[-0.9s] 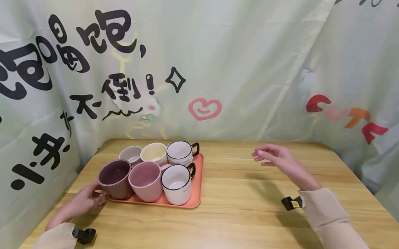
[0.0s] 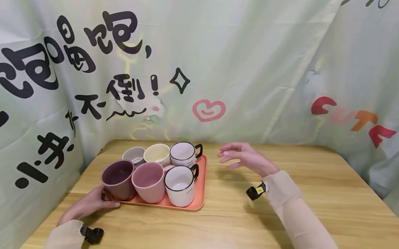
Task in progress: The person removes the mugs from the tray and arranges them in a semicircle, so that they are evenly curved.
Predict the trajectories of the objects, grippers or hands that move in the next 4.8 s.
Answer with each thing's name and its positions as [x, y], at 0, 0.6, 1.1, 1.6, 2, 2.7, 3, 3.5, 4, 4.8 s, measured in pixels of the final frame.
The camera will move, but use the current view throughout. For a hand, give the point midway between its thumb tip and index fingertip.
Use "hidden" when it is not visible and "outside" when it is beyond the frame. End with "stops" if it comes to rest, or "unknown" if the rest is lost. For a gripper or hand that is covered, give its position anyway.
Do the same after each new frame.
white ribbed mug with black rim and handle: [180, 185] [180, 185] [180, 185] [180, 185] [182, 186] [184, 186] [187, 179] [198, 175] [208, 178] [221, 186]
right hand: [225, 153] [211, 156] [205, 160] [199, 164] [196, 169] [196, 172] [201, 168] [214, 166] [225, 169] [239, 176]

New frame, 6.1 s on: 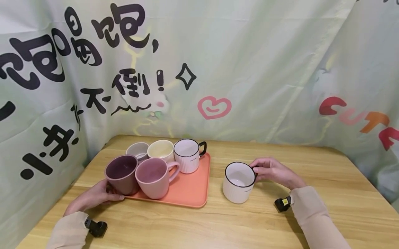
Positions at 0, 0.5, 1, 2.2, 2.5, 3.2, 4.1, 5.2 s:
right hand: [254, 172] [252, 170] [252, 171] [228, 131] [215, 133] [191, 145] [175, 157] [170, 172]

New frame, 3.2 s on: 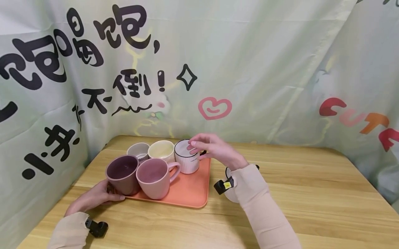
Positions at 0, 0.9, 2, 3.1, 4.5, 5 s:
pink mug: [154, 178] [154, 178] [154, 179] [174, 158] [217, 140] [229, 138]
right hand: [192, 145] [176, 157] [171, 173] [192, 156] [236, 140] [247, 138]

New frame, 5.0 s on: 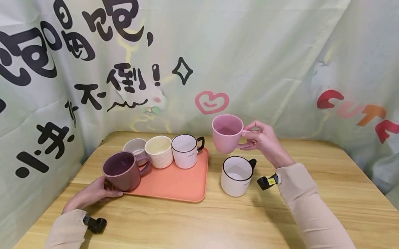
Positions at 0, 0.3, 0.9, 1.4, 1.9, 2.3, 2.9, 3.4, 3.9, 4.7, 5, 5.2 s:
pink mug: [227, 133] [233, 132] [242, 139] [243, 148] stops
right hand: [245, 133] [251, 132] [261, 139] [261, 148] [264, 152] [263, 152] [264, 153] [269, 135] [258, 123] [226, 118] [215, 119] [208, 121]

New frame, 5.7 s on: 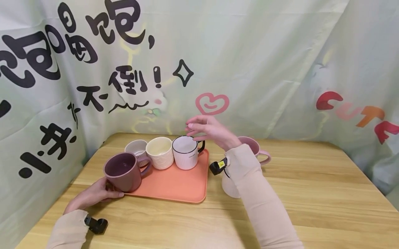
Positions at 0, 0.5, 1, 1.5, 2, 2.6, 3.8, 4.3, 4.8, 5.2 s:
dark purple mug: [123, 172] [123, 172] [123, 172] [123, 172] [123, 172] [123, 172] [127, 171] [131, 166] [135, 157] [142, 152]
right hand: [190, 126] [174, 134] [167, 143] [156, 149] [152, 154] [147, 160] [144, 168] [149, 162] [154, 154] [162, 149]

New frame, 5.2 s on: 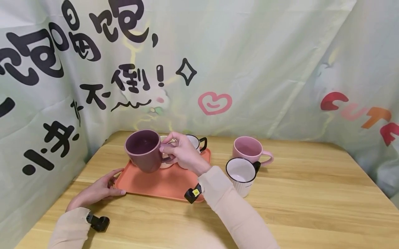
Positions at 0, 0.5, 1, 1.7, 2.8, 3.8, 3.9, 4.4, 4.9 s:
dark purple mug: [145, 151] [153, 143] [167, 137] [184, 131] [217, 125] [241, 122] [243, 122] [253, 122] [262, 124]
right hand: [164, 148] [173, 141] [187, 135] [204, 131] [238, 125] [260, 123] [263, 123] [272, 123] [283, 125]

